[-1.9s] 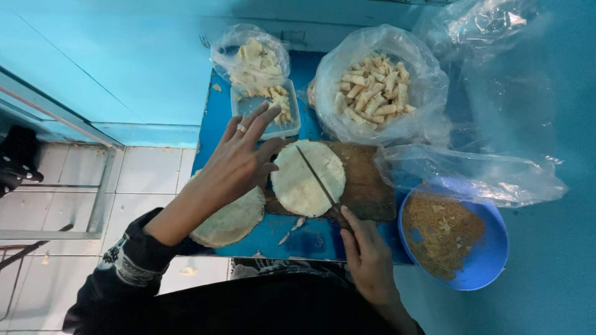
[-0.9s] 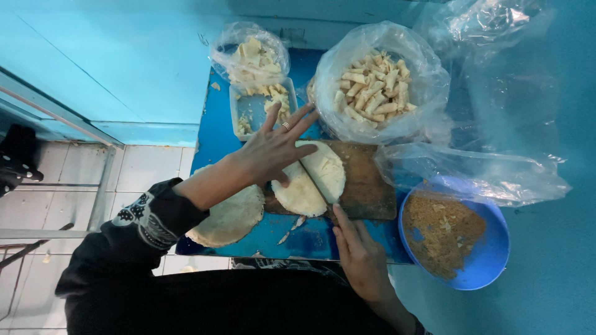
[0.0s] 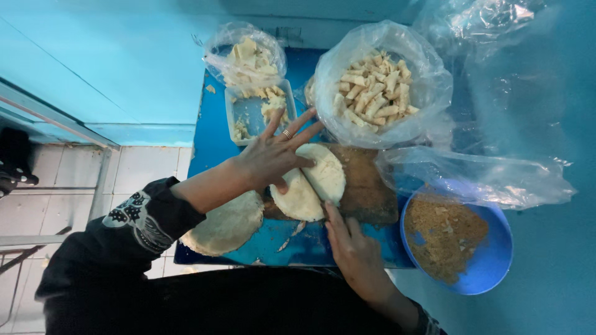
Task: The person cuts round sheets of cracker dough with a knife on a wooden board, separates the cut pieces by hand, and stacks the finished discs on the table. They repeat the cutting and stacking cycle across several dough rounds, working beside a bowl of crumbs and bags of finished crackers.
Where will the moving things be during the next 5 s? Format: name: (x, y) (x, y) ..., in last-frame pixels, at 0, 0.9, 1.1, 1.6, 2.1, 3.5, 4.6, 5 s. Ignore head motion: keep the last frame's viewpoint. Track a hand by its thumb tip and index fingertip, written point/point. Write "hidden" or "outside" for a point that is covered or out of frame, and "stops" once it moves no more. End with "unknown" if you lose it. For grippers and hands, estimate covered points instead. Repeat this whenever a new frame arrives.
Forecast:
kitchen knife: (317, 193) (322, 199) (324, 203) (325, 205) (331, 211) (328, 215) (340, 230) (337, 228)
stack of dough sheets: (309, 182) (311, 187) (312, 188) (313, 187) (314, 192) (313, 193) (320, 203) (319, 200)
left hand: (279, 194)/(311, 168) (281, 194)/(309, 171) (283, 196)/(310, 171) (283, 196)/(309, 173) (296, 208)/(313, 177) (296, 212)/(314, 175) (300, 219)/(334, 174) (298, 218)/(337, 193)
right hand: (327, 232)/(328, 203) (337, 243)/(335, 214) (337, 249)/(336, 220) (338, 244)/(337, 218) (345, 245)/(346, 215) (342, 253)/(340, 227) (361, 278)/(362, 251) (357, 274)/(355, 247)

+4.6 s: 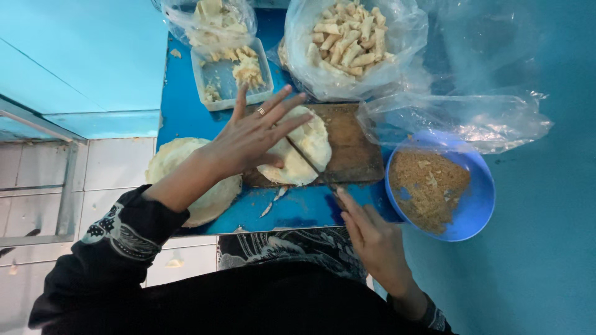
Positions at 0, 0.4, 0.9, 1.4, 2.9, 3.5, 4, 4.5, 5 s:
kitchen knife: (319, 172) (316, 172) (312, 169) (309, 167) (317, 191) (365, 221) (477, 182) (470, 190) (368, 192)
blue bowl of crumbs: (441, 187) (441, 187) (441, 187) (441, 187) (441, 187) (441, 187) (429, 178) (433, 180) (433, 180)
stack of dough sheets: (297, 148) (296, 147) (295, 147) (296, 147) (294, 153) (294, 152) (291, 150) (285, 150) (285, 150)
left hand: (279, 169)/(309, 117) (277, 168)/(314, 140) (275, 169)/(312, 147) (277, 168)/(311, 149) (272, 181)/(306, 150) (274, 180)/(311, 139) (276, 179)/(288, 138) (242, 151)/(227, 138) (263, 154)/(247, 141)
right hand: (343, 218)/(341, 189) (338, 217)/(334, 188) (330, 212)/(326, 182) (326, 210)/(321, 182) (341, 237)/(335, 208) (396, 267)/(400, 233) (433, 224)/(476, 198) (450, 235)/(471, 212) (378, 227)/(390, 201)

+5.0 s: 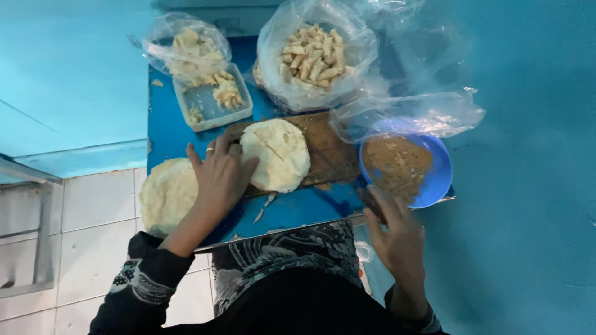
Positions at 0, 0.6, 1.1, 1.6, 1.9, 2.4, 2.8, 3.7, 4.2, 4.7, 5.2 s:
kitchen knife: (352, 181) (320, 163) (316, 153) hidden hidden hidden hidden (291, 153) (274, 154) (271, 155) (264, 149)
left hand: (254, 161)/(238, 151) (252, 156)/(240, 132) (252, 151)/(231, 118) (256, 148)/(241, 107) (258, 152)/(243, 102) (252, 148)/(245, 125) (256, 141)/(238, 121) (248, 142)/(233, 123) (247, 142)/(231, 126) (248, 143)/(237, 133) (245, 142)/(236, 128)
right hand: (365, 210)/(371, 186) (337, 203)/(336, 177) (331, 186)/(325, 162) (294, 148)/(278, 122) (273, 127)/(258, 117) (274, 127)/(272, 122) (300, 133)/(291, 122) (308, 182)/(302, 157) (293, 180)/(289, 154) (292, 183)/(283, 158) (282, 170)/(272, 146)

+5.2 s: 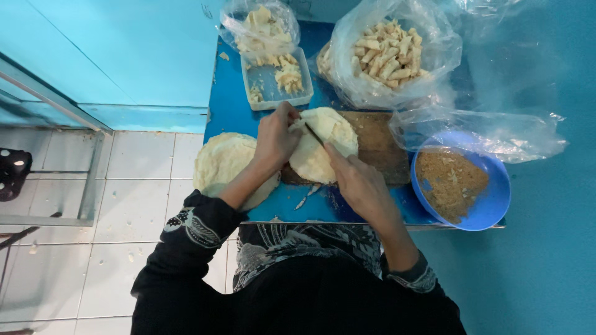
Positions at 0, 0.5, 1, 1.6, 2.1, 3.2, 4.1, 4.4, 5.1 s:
kitchen knife: (320, 141) (320, 143) (324, 148) (333, 150) (330, 150) (343, 161) (365, 166) (384, 159) (390, 155)
half-round stack of dough sheets: hidden hidden hidden hidden hidden hidden (310, 174) (312, 178) (298, 200)
left hand: (299, 131)/(294, 115) (303, 139)/(303, 121) (304, 140)/(305, 121) (295, 140)/(298, 126) (296, 140)/(294, 141) (292, 143)/(285, 121) (298, 164)/(293, 130) (301, 176)/(301, 144) (298, 207)/(309, 176)
right hand: (334, 166)/(329, 140) (336, 170)/(330, 145) (337, 172)/(332, 147) (346, 170)/(340, 147) (345, 184)/(340, 159) (359, 191)/(362, 160) (378, 193)/(383, 178) (385, 183)/(393, 170) (356, 173)/(361, 148)

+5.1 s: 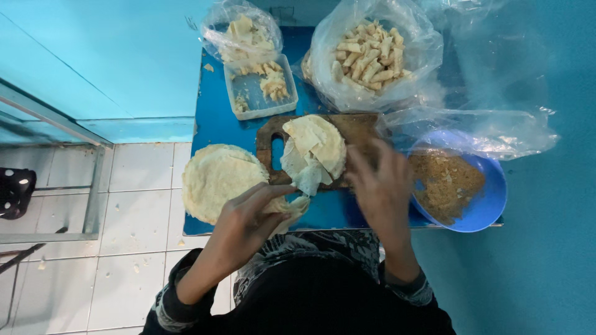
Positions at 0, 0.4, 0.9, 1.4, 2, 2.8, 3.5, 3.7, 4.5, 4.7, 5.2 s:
half-round stack of dough sheets: (284, 210) (264, 201) (257, 217) (240, 229) (229, 235) (275, 238) (253, 248) (243, 248) (241, 249) (241, 249) (244, 239)
torn dough scrap: hidden (318, 185) (357, 152) (343, 166) (283, 41) (254, 72) (254, 67) (252, 57) outside (234, 12) (243, 37)
left hand: (285, 217)/(293, 186) (262, 209)/(260, 175) (253, 215)/(250, 179) (240, 225)/(237, 190) (232, 231)/(225, 197) (273, 227)/(275, 192) (258, 241)/(258, 211) (247, 240)/(247, 211) (247, 241)/(246, 215) (247, 241)/(246, 214) (249, 231)/(247, 199)
right hand: (347, 177)/(350, 152) (337, 182)/(329, 171) (380, 133)/(369, 132) (343, 181)/(345, 159) (280, 62)/(268, 56) (327, 140)/(325, 116) (267, 65)/(278, 56) (250, 32)/(256, 30) outside outside (250, 82)/(248, 76)

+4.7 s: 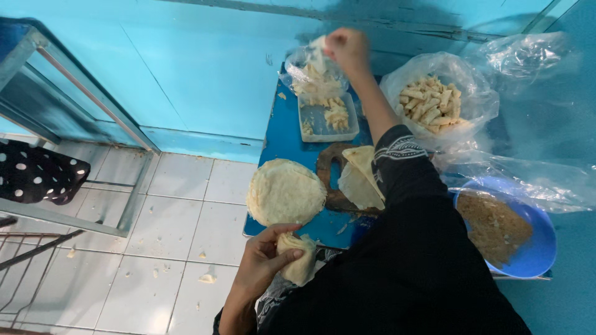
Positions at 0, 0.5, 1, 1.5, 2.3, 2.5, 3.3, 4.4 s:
kitchen knife: hidden hidden hidden (426, 208) (426, 208) (426, 208) (420, 200) (378, 201)
stack of dough sheets: (363, 166) (363, 166) (376, 173) stops
half-round stack of dough sheets: (297, 258) (305, 247) (351, 228) (345, 228) stops
torn dough scrap: (318, 58) (317, 78) stops
left hand: (301, 252)/(301, 227) (306, 243)/(307, 213) (342, 219)/(341, 192) (328, 214)/(329, 187) (342, 202)/(347, 192) (336, 204)/(341, 198) (335, 187)/(338, 185) (326, 204)/(336, 197)
right hand: (309, 24)/(309, 26) (327, 113)/(326, 109) (392, 210)/(391, 202) (364, 218)/(365, 207) (357, 209)/(362, 204) (351, 214)/(356, 209) (436, 236)/(442, 214) (392, 233)/(393, 210)

